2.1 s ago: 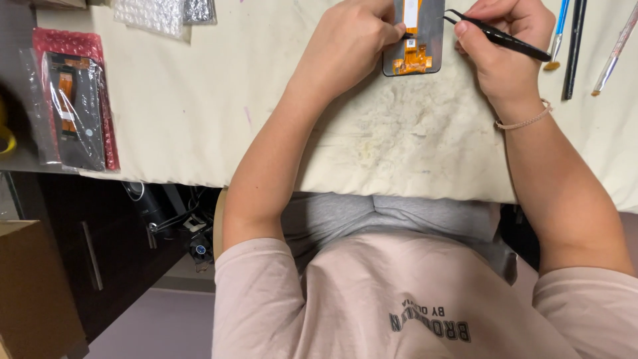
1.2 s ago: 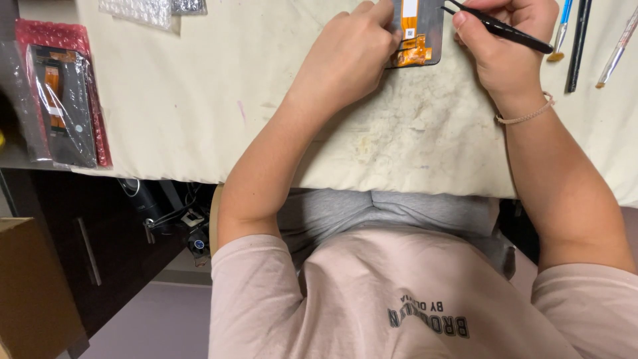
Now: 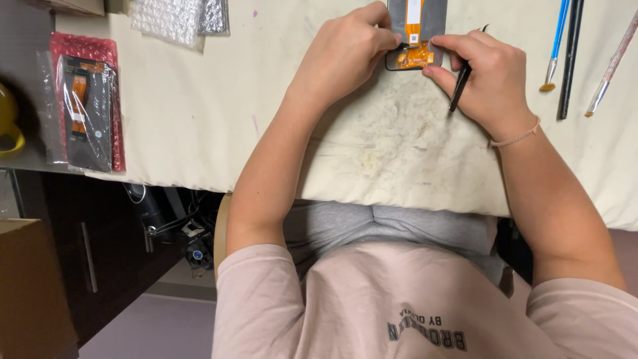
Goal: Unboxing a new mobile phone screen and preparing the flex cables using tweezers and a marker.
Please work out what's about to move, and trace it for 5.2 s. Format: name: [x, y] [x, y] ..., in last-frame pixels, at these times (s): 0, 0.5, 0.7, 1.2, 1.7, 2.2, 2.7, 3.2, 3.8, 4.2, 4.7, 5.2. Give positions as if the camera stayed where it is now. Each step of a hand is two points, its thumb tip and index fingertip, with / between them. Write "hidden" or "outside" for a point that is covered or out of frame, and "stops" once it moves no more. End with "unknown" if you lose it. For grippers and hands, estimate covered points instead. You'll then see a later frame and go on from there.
phone screen with orange flex cable: [417, 15] [420, 22] [419, 23] [417, 18] outside stops
black curved tweezers: [466, 71] [465, 71] [465, 70] [455, 74] [499, 55] [524, 41] [485, 47] [482, 47] [478, 49] [479, 50] [478, 50] [482, 44]
dark grey tweezers: [398, 47] [383, 53] [378, 55] [366, 60] [374, 56] [373, 48] stops
left hand: [381, 42]/[394, 43] [393, 48]/[391, 50] [399, 48]/[395, 45] [394, 67]/[396, 67] [408, 87]/[412, 42] [448, 111]/[414, 44] [447, 112]/[417, 43] [444, 111]/[414, 42] [442, 102]/[410, 50] [443, 95]/[414, 46] stops
right hand: [424, 68]/[434, 42] [424, 69]/[434, 42] [423, 69]/[434, 42] [426, 64]/[423, 42] [509, 27]/outside [590, 0]/[483, 17] [449, 36]/[462, 29] [443, 42]/[454, 42] [443, 44]/[454, 41] [443, 46]/[455, 38] stops

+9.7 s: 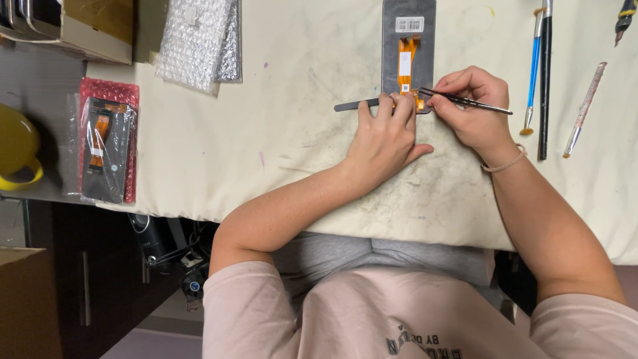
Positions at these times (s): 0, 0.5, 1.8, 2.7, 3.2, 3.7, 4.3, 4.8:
phone screen with orange flex cable: [409, 56] [409, 56] [409, 56] [409, 56] [409, 56] [406, 84] [407, 61] [409, 57]
black curved tweezers: [466, 102] [467, 102] [467, 102] [479, 102] [476, 105] [448, 110] [447, 110] [442, 111]
left hand: [432, 144]/[407, 96] [431, 149]/[405, 95] [431, 149]/[407, 94] [426, 138]/[408, 93] [388, 110]/[389, 82] [389, 109]/[388, 83] [393, 109]/[390, 76] [393, 108]/[390, 72]
right hand: [434, 96]/[445, 92] [433, 96]/[446, 95] [434, 95]/[449, 95] [444, 91]/[460, 94] [440, 95]/[453, 97] [412, 103]/[428, 105] [412, 105]/[427, 105] [410, 109]/[425, 111]

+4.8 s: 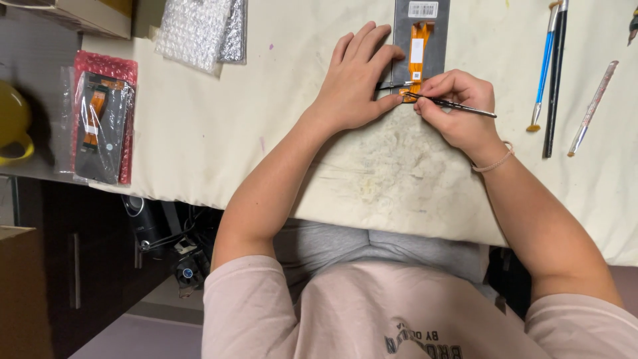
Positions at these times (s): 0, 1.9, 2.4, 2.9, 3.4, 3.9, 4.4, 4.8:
phone screen with orange flex cable: [420, 46] [417, 59] [415, 45] stops
black curved tweezers: [450, 104] [465, 99] [462, 101] [460, 100] [460, 101] [458, 101] [458, 104] [460, 106]
left hand: [401, 99]/[399, 61] [403, 106]/[400, 43] [400, 97]/[390, 68] [407, 86]/[397, 48] [406, 86]/[399, 30] stops
right hand: [417, 100]/[432, 102] [430, 92]/[446, 93] [427, 94]/[442, 94] [427, 94]/[440, 93] [428, 93]/[438, 92] [427, 96]/[437, 94] stops

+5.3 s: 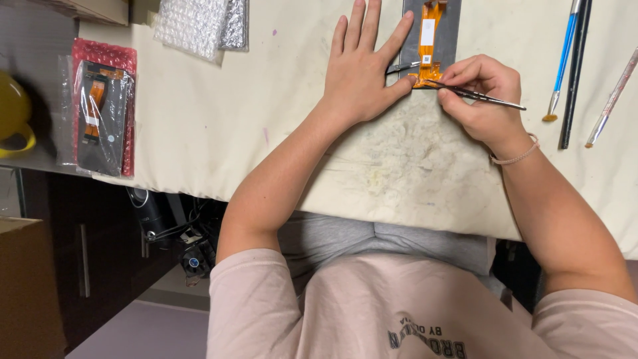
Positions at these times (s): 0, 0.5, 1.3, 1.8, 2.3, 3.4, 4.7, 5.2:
black curved tweezers: [476, 96] [476, 94] [487, 90] [485, 90] [492, 90] stops
right hand: [442, 90]/[451, 87] [442, 87]/[452, 86] [450, 80]/[467, 82] [450, 83]/[460, 83] [455, 83]/[465, 83] stops

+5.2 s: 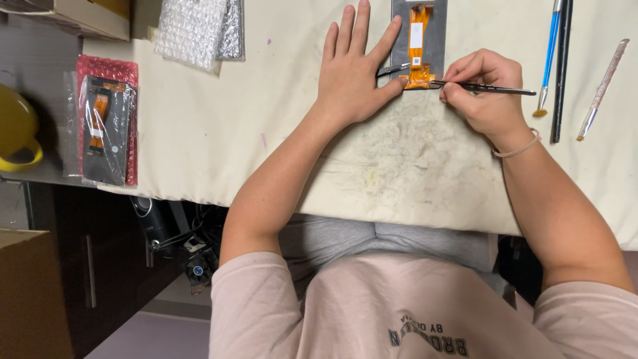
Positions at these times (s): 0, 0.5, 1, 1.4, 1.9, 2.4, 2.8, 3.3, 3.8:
black curved tweezers: [482, 88] [480, 86] [475, 88] [473, 88] [473, 90] [470, 90] [468, 89] [476, 89] [481, 91]

